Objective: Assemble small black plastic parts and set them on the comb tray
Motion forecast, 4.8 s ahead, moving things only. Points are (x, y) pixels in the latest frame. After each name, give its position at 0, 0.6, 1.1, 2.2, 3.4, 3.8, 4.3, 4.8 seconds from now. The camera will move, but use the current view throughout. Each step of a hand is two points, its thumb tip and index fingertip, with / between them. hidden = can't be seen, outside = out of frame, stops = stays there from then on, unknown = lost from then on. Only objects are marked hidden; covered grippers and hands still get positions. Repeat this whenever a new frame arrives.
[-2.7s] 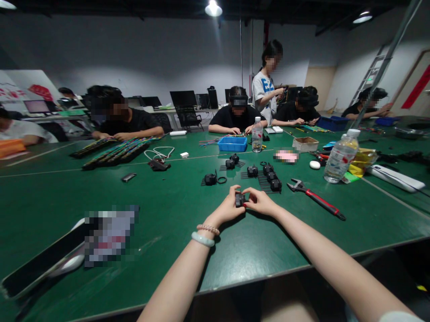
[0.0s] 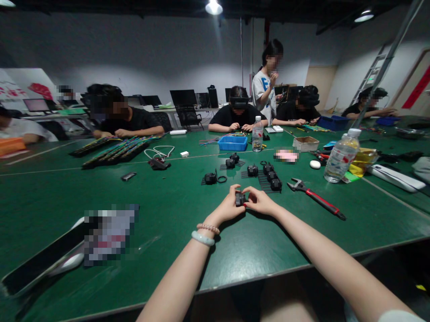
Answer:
right hand: (247, 205)/(243, 196) (246, 203)/(242, 195) (245, 200)/(241, 195) (245, 200)/(242, 192) (245, 202)/(242, 194) (245, 201)/(241, 194) (245, 201)/(241, 195) (300, 172)/(302, 165)

